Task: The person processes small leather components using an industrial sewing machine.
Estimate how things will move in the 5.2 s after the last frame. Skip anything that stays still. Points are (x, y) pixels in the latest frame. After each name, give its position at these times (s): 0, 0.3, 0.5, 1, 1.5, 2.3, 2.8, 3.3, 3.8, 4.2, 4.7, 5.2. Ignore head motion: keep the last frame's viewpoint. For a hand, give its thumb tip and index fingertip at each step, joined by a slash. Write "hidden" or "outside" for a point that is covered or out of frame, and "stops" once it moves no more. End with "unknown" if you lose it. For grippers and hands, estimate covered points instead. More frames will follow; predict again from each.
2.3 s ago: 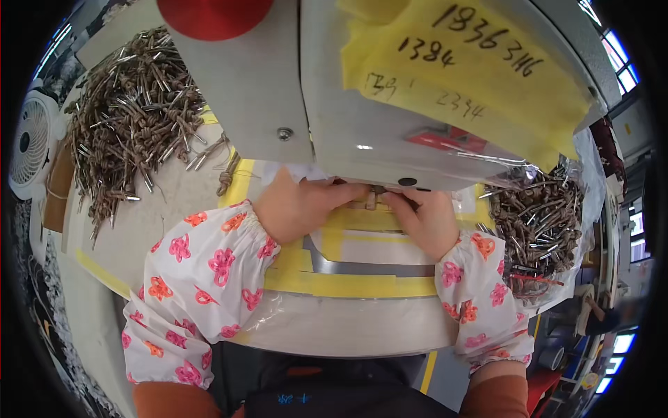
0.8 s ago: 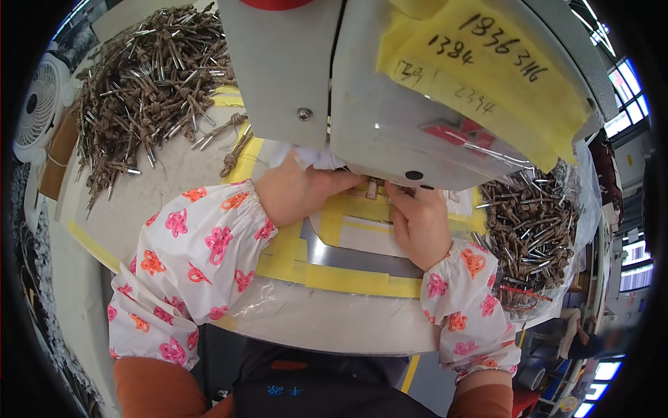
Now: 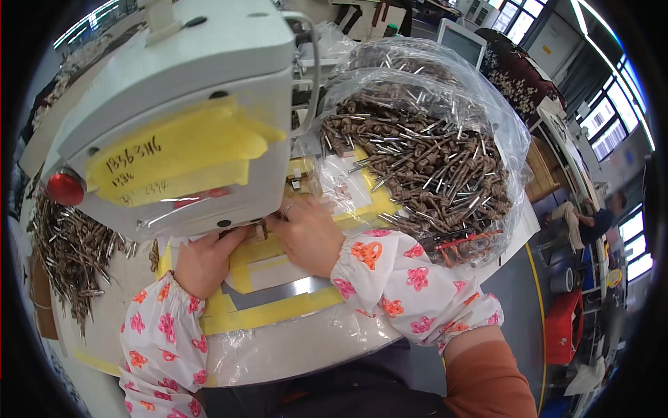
brown knotted leather cord with metal tips: (259, 224) (255, 225) (247, 232) (172, 247) (165, 246) stops
brown knotted leather cord with metal tips: hidden hidden hidden hidden (483, 173) (250, 240) (252, 229) (258, 227) (255, 227) (256, 224) (255, 224) (253, 214)
left hand: (232, 242)/(248, 230) (228, 242)/(243, 226) (216, 251)/(228, 232) (229, 240)/(235, 222) (249, 239)/(260, 218) (256, 249)/(255, 234) (245, 238)/(258, 220) (240, 243)/(257, 226) (240, 239)/(254, 224) (239, 240)/(253, 223) (238, 239)/(254, 222) (231, 232)/(243, 216)
right hand: (281, 230)/(270, 216) (274, 229)/(266, 216) (266, 233)/(263, 226) (474, 169)/(470, 161) (493, 173)/(485, 158) (276, 241)/(275, 231) (277, 224)/(272, 214) (289, 228)/(288, 224) (301, 228)/(278, 217) (301, 232)/(286, 223) (298, 229)/(282, 220) (284, 217)/(274, 204)

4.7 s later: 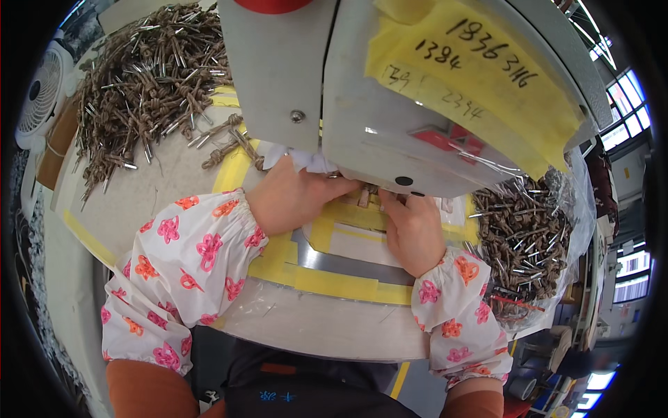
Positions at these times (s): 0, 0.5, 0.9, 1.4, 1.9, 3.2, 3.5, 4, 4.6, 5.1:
brown knotted leather cord with metal tips: (371, 188) (373, 178) (370, 192) (343, 183) hidden (240, 173) stops
left hand: (328, 190)/(355, 184) (326, 180)/(347, 171) (317, 193)/(342, 188) (282, 168)/(299, 158) (304, 173)/(315, 158) (340, 203)/(355, 192) (334, 194)/(356, 184) (329, 200)/(354, 191) (325, 195)/(353, 185) (322, 196)/(352, 184)
right hand: (391, 213)/(382, 196) (385, 195)/(381, 178) (378, 206)/(379, 185) (364, 198)/(368, 192) (534, 265)/(536, 257) (373, 215)/(375, 198) (378, 205)/(378, 188) (385, 213)/(380, 203) (387, 216)/(379, 201) (388, 220)/(378, 201)

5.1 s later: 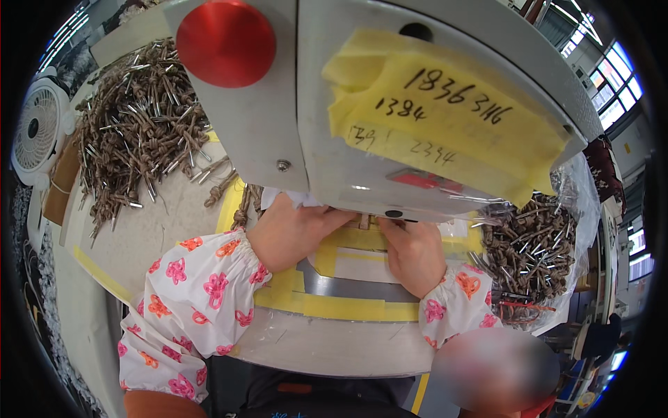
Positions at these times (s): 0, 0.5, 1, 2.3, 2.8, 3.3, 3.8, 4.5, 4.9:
brown knotted leather cord with metal tips: (369, 216) (369, 218) (359, 219) (252, 192) (252, 192) (252, 192) (252, 192) hidden hidden
brown knotted leather cord with metal tips: hidden hidden hidden (547, 207) (405, 274) (366, 220) (369, 216) (344, 204) (334, 186)
left hand: (325, 223)/(353, 208) (324, 224)/(353, 210) (319, 226)/(346, 215) (326, 213)/(342, 197) (342, 224)/(350, 207) (350, 229)/(357, 218) (332, 226)/(353, 218) (319, 223)/(340, 214) (316, 211)/(337, 195)
right hand: (392, 239)/(380, 222) (391, 236)/(382, 223) (382, 234)/(377, 213) (547, 227)/(546, 219) (421, 289)/(428, 268) (373, 234)/(376, 219) (382, 226)/(381, 208) (351, 216)/(358, 205) (338, 205)/(344, 196)

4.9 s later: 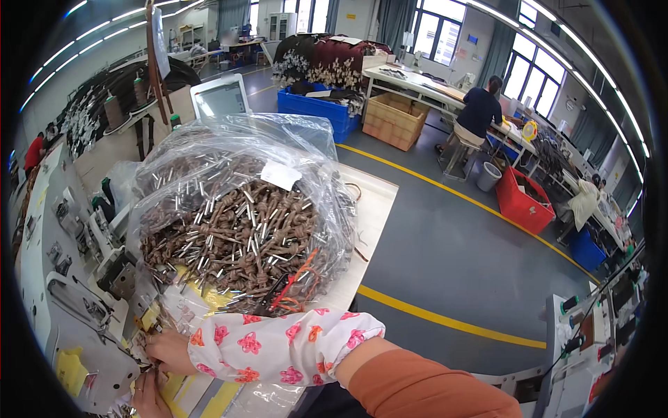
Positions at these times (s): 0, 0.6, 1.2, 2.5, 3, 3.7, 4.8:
brown knotted leather cord with metal tips: (149, 365) (154, 364) (149, 374) (166, 371) (163, 365) (158, 363) (122, 413)
right hand: (166, 368)/(161, 361) (167, 363)/(166, 357) (164, 370)/(162, 365) (189, 357)/(178, 357) (179, 361)/(167, 357) (174, 362)/(167, 357) (198, 260)/(194, 251)

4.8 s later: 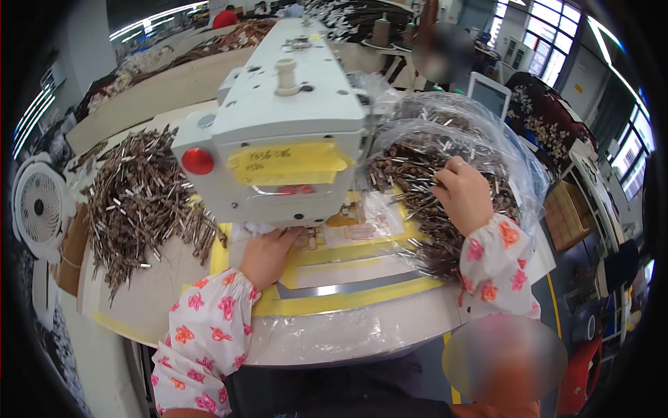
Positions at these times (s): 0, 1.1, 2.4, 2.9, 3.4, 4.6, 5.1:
brown knotted leather cord with metal tips: (433, 182) (315, 235) (316, 234) (310, 233) (318, 231) (259, 228) (241, 230)
brown knotted leather cord with metal tips: hidden hidden hidden hidden hidden (416, 191) (312, 256)
left hand: (291, 246)/(299, 231) (301, 246)/(307, 233) (293, 246)/(307, 235) (293, 246)/(306, 235) (297, 248)/(310, 237) (284, 241)/(298, 230) (312, 267)/(309, 246)
right hand: (432, 193)/(436, 184) (327, 240)/(328, 233) (340, 244)/(329, 235) (337, 242)/(328, 233) (340, 240)/(329, 228) (413, 205)/(411, 203) (322, 259)/(320, 250)

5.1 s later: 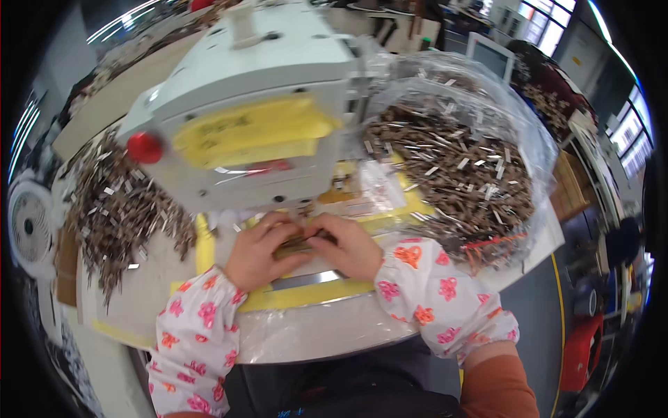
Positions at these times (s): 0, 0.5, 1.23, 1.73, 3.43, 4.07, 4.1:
brown knotted leather cord with metal tips: (220, 220) (201, 224) hidden hidden hidden hidden hidden
brown knotted leather cord with metal tips: (297, 242) (307, 216) (304, 221) (285, 210) (291, 214) (237, 225) (237, 225)
left hand: (299, 254)/(294, 230) (283, 237)/(290, 223) (279, 241)/(293, 227) (259, 229)/(275, 219) (266, 235)/(282, 220) (207, 236)/(213, 219) (216, 233)/(221, 216)
right hand: (309, 245)/(306, 235) (321, 221)/(319, 214) (322, 234)/(316, 221) (302, 228)/(300, 213) (313, 233)/(306, 217) (389, 185)/(389, 183) (398, 182)/(398, 180)

